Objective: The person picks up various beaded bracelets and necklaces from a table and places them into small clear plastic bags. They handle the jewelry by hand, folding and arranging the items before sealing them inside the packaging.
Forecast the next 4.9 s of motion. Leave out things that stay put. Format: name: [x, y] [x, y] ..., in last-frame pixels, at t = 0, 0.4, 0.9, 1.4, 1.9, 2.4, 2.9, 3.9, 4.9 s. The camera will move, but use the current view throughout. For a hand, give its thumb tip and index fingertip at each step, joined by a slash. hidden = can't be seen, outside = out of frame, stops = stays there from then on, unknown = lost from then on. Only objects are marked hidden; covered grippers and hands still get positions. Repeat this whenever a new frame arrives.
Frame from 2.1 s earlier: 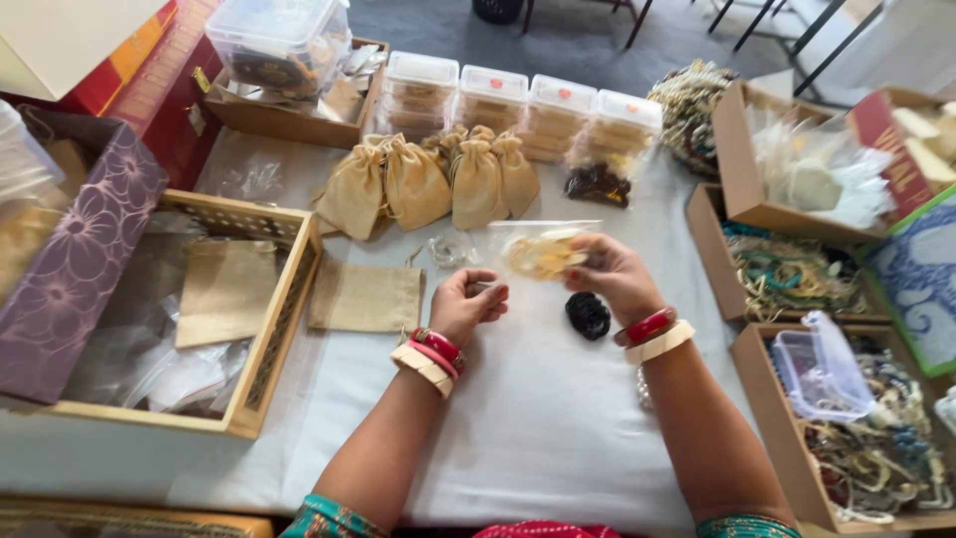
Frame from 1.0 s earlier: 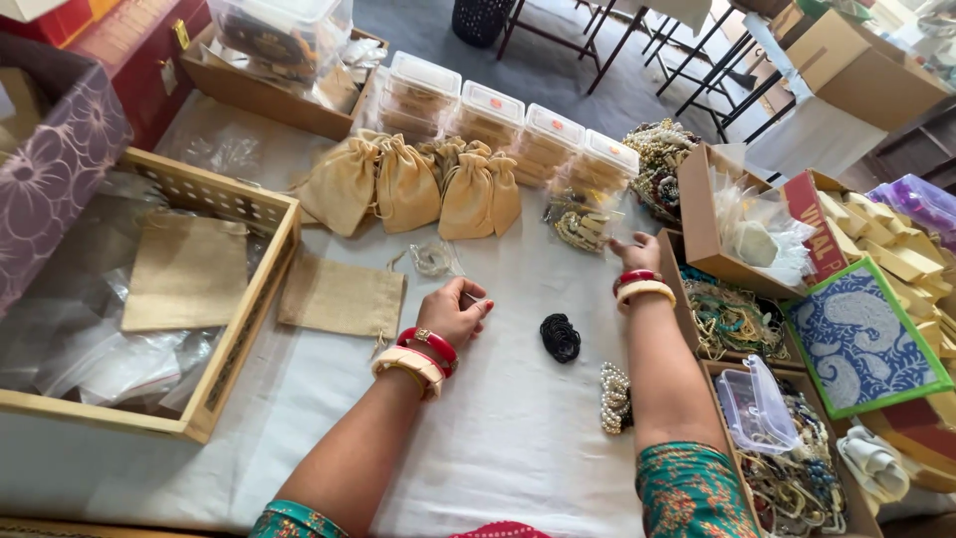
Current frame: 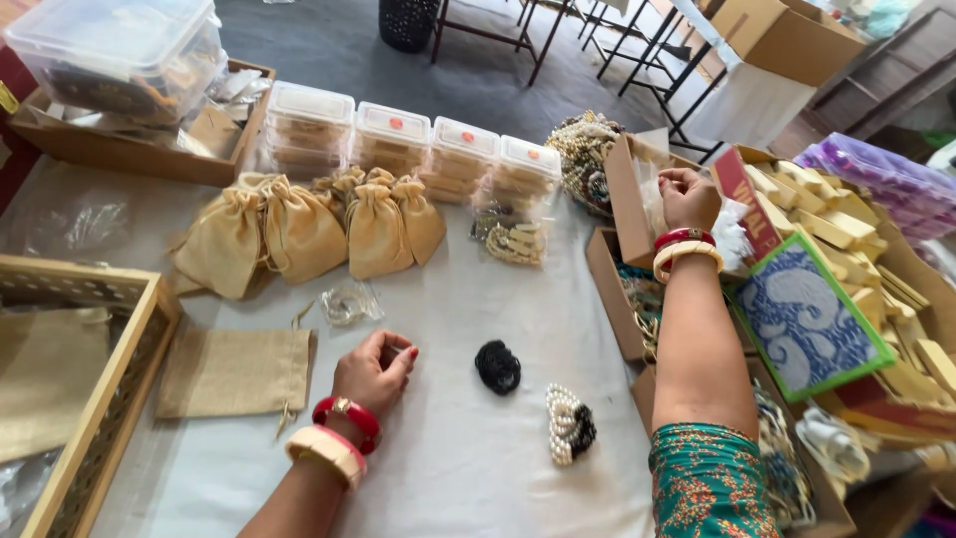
empty clear plastic bag: [654, 191] [654, 172] [611, 244] [403, 351] [436, 402] [765, 232] [686, 207] stops
small clear plastic bag: hidden hidden hidden hidden hidden hidden hidden [756, 219] [335, 349]
left hand: [413, 349]/[408, 351] [413, 342]/[408, 347] [436, 335]/[428, 343] [390, 354]/[382, 328] [422, 391]/[421, 358] [416, 376]/[412, 350] [433, 383]/[429, 368] [437, 381]/[434, 371] [408, 377]/[363, 329]
right hand: [661, 178]/[664, 175] [669, 151]/[667, 151] [658, 211]/[625, 202] [441, 338]/[441, 311] [476, 425]/[476, 328] [793, 243]/[788, 234] [708, 223]/[711, 199] [766, 228]/[779, 229] [377, 334]/[396, 311]

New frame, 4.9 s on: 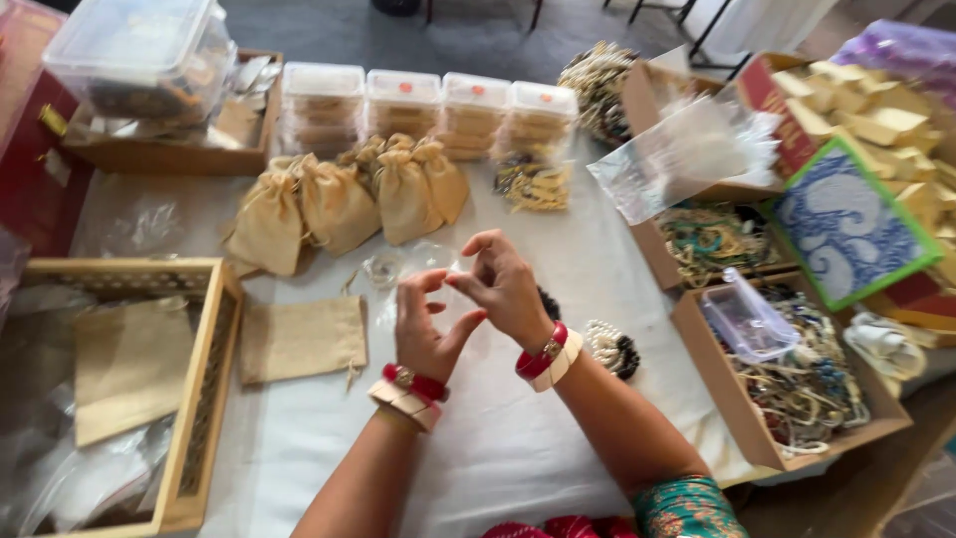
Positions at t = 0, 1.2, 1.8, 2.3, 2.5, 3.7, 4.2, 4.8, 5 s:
empty clear plastic bag: [665, 158] [849, 87] [736, 102] [750, 112] [750, 112] hidden hidden hidden hidden
small clear plastic bag: [418, 291] [432, 273] [436, 274] [445, 288] [442, 290] [472, 321] [425, 297] [433, 289] [428, 288]
white and black pearl bracelet: [611, 348] [611, 348] [611, 348] [611, 348] [611, 348] [611, 348] [611, 348] [545, 322] [493, 293]
left hand: [487, 311]/[441, 271] [448, 286]/[443, 287] [450, 284]/[443, 280] [456, 288]/[453, 287] [459, 286]/[457, 288] [450, 288]/[452, 260] [364, 267]/[391, 256] [356, 270]/[388, 262] [353, 272]/[392, 266]
right hand: [452, 275]/[467, 254] [867, 91]/[876, 95] [772, 105]/[766, 88] [476, 309]/[470, 285] [503, 295]/[497, 285] [453, 345]/[441, 290] [626, 366]/[598, 304] [541, 328]/[540, 310] [475, 294]/[479, 281]

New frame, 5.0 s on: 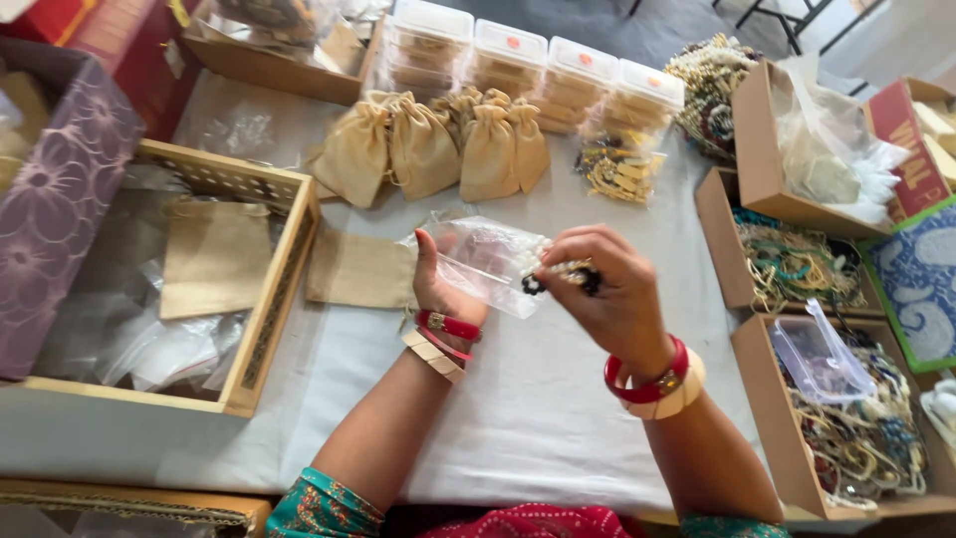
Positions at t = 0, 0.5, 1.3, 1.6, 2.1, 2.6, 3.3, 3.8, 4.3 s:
small clear plastic bag: [485, 263] [467, 250] [520, 228] [505, 213] [530, 193] [533, 238] [539, 255] [544, 257] [568, 267]
white and black pearl bracelet: [562, 275] [453, 248] [545, 264] [536, 250] [535, 228] [539, 248] [516, 258] [528, 264] [541, 272]
left hand: [417, 235]/[453, 236] [388, 243]/[452, 218] [533, 280]/[527, 245] [495, 243]/[501, 229] [437, 222]/[445, 203] [507, 248]/[518, 237] [487, 237]/[500, 233] [486, 234]/[505, 231] [517, 241]/[533, 230]
right hand: [541, 273]/[548, 260] [529, 292]/[546, 229] [557, 233]/[560, 215] [550, 240]/[538, 232] [557, 238]/[550, 226] [621, 215]/[659, 184] [572, 275]/[553, 259] [568, 295]/[541, 271] [544, 282]/[547, 267]

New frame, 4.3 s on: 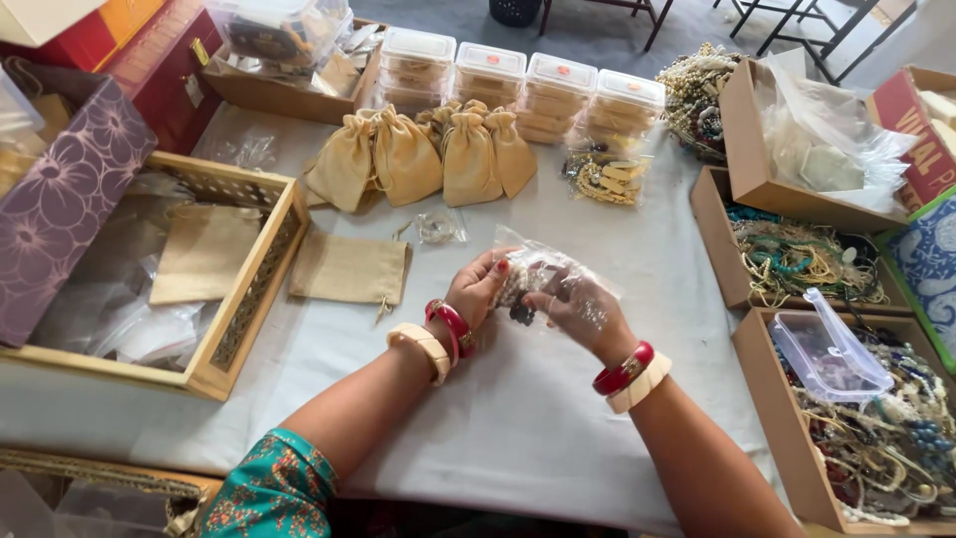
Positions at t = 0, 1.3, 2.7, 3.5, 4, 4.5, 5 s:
small clear plastic bag: [553, 284] [567, 274] [572, 254] [543, 241] [561, 259] [571, 265] [564, 280]
white and black pearl bracelet: [521, 287] [526, 270] [581, 289] [554, 282] [570, 271] [576, 272] [572, 287]
left hand: [502, 261]/[520, 251] [529, 285]/[529, 262] [510, 270]/[496, 265] [503, 254]/[510, 236] [518, 277]/[524, 256] [528, 286]/[518, 263] [530, 299]/[526, 278]
right hand: [526, 297]/[533, 285] [571, 294]/[547, 259] [610, 254]/[602, 244] [579, 270]/[592, 218] [596, 261]/[592, 249] [599, 258]/[594, 242] [585, 280]/[588, 254]

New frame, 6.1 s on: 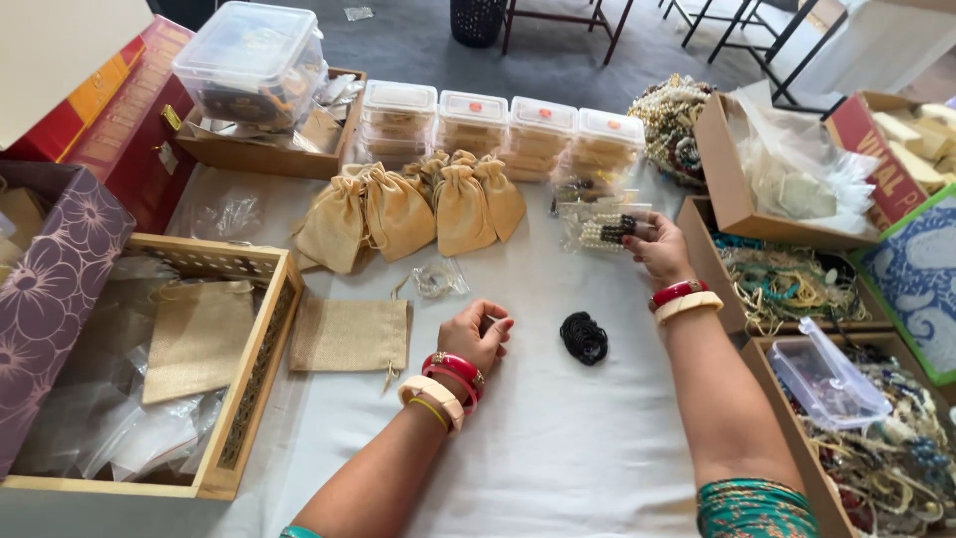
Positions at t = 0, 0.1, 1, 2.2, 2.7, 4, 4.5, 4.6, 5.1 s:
clear plastic zip bag: hidden hidden hidden hidden [755, 158] [625, 197] [548, 298] [544, 305] [570, 307]
left hand: [510, 319]/[505, 318] [509, 320]/[506, 319] [490, 312]/[487, 312] [558, 335]/[558, 336] [570, 343]/[567, 345] [567, 309]/[565, 295] [518, 284]/[525, 291] [516, 286]/[522, 293] [546, 297]/[544, 301]
right hand: [626, 237]/[631, 215] [630, 234]/[636, 214] [563, 356]/[558, 307] [789, 244]/[805, 229] [762, 166]/[758, 163] [690, 161]/[691, 149] [609, 289]/[610, 283] [603, 294]/[608, 271] [618, 272]/[612, 276]

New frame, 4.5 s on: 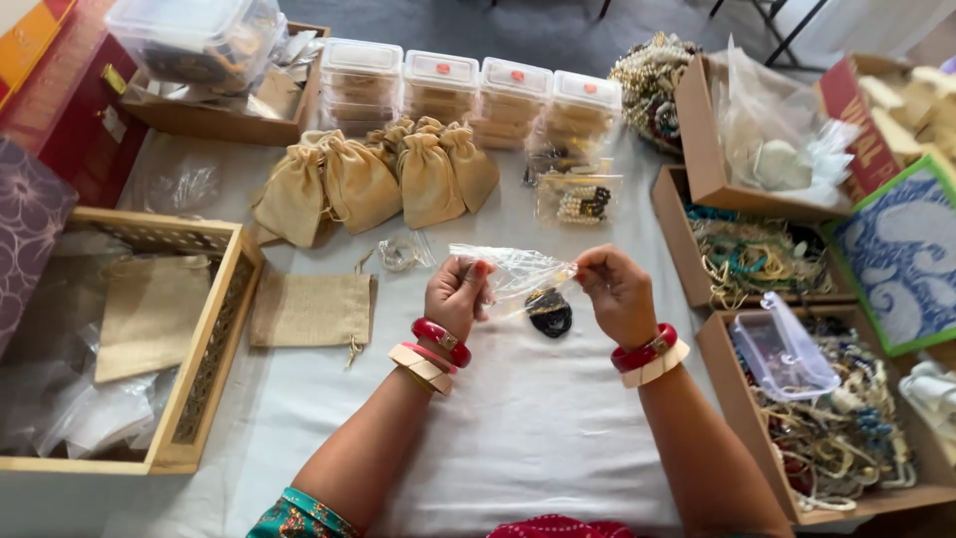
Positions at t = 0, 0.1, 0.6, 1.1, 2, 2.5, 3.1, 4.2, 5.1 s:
clear plastic zip bag: [512, 279] [508, 287] [533, 291] [537, 306] [531, 320] [533, 327] [541, 334] [503, 316] [466, 324]
left hand: [481, 264]/[489, 271] [478, 266]/[485, 273] [509, 281]/[508, 284] [496, 283]/[488, 273] [502, 289]/[505, 289] [506, 283]/[501, 276] [495, 285]/[489, 298] [487, 271]/[478, 279] [445, 262]/[417, 257]
right hand: [578, 273]/[579, 267] [569, 280]/[575, 255] [589, 253]/[583, 257] [587, 266]/[587, 251] [551, 299]/[555, 279] [560, 298]/[557, 289] [585, 267]/[580, 268] [541, 311]/[533, 304] [551, 293]/[557, 274]

